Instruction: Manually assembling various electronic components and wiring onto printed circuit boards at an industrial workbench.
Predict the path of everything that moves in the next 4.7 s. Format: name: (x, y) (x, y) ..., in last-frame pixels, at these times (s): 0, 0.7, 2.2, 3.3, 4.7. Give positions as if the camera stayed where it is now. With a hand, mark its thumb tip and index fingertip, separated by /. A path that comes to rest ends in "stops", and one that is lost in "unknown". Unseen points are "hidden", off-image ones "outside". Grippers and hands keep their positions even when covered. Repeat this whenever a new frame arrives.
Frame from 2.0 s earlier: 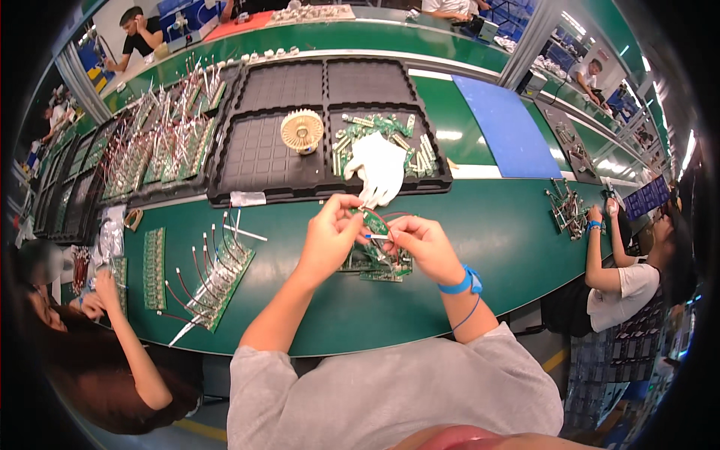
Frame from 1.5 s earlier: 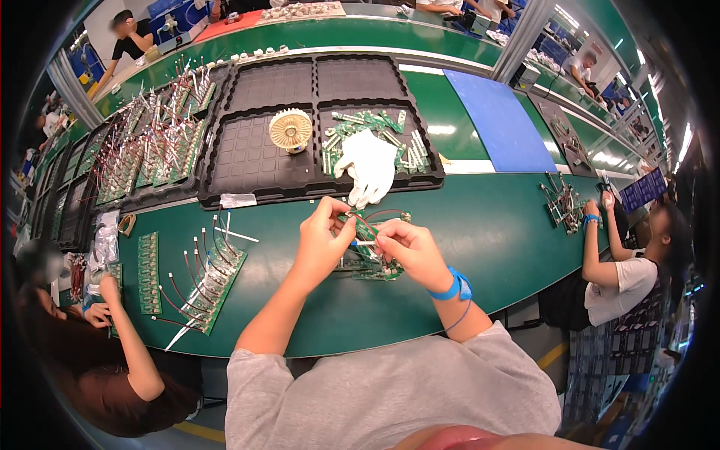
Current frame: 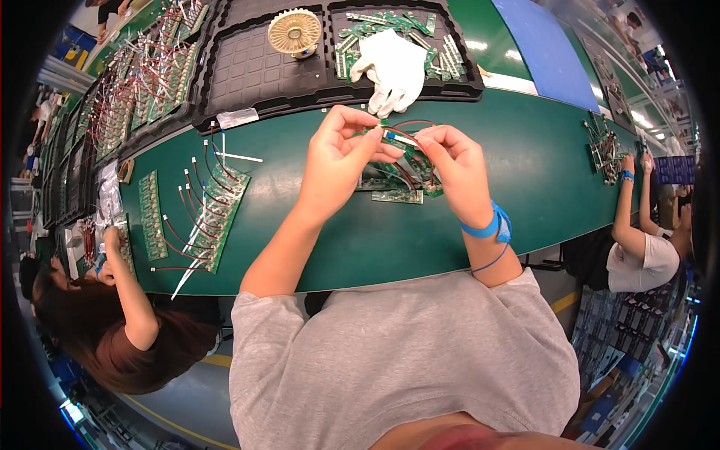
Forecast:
small green circuit board with wires: (397, 138) (399, 138) (380, 148) (359, 128) (364, 132)
left hand: (378, 130)/(374, 121) (379, 131)/(374, 123) (373, 145)/(353, 131) (333, 130)/(331, 100) (346, 131)/(336, 90)
right hand: (423, 139)/(418, 143) (423, 142)/(420, 147) (401, 154)/(404, 156) (404, 285)/(403, 295) (442, 235)/(436, 237)

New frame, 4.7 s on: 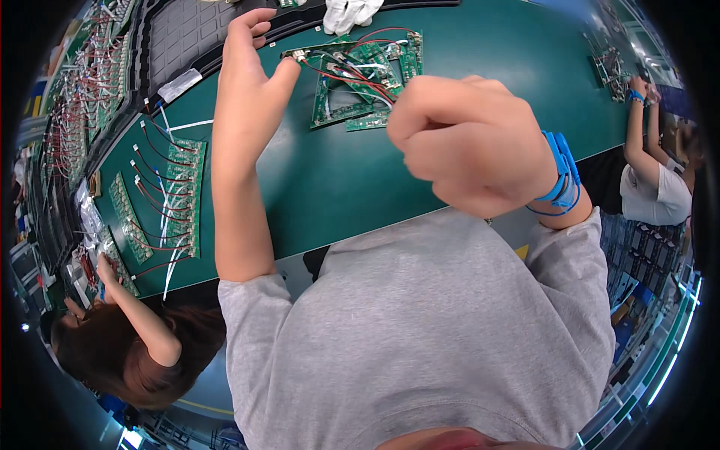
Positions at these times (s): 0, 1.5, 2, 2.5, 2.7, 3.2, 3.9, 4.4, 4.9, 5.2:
small green circuit board with wires: (316, 49) (333, 39) (333, 55) hidden hidden hidden hidden hidden hidden hidden
pile of small wired circuit boards: (366, 85) (366, 85) (379, 83) (592, 85) (607, 85) stops
left hand: (293, 54)/(269, 12) (316, 41)/outside (256, 60)/(254, 33) (264, 55)/(260, 37) (298, 57)/(304, 43) (312, 59)/(321, 51) (327, 53)/(337, 47) stops
right hand: (442, 159)/(433, 163) (422, 271)/(406, 247) (368, 143)/(325, 94) (545, 77)/(568, 48) (458, 93)/(458, 77) (325, 173)/(336, 160) (306, 170)/(324, 163) (315, 166)/(328, 161) stops

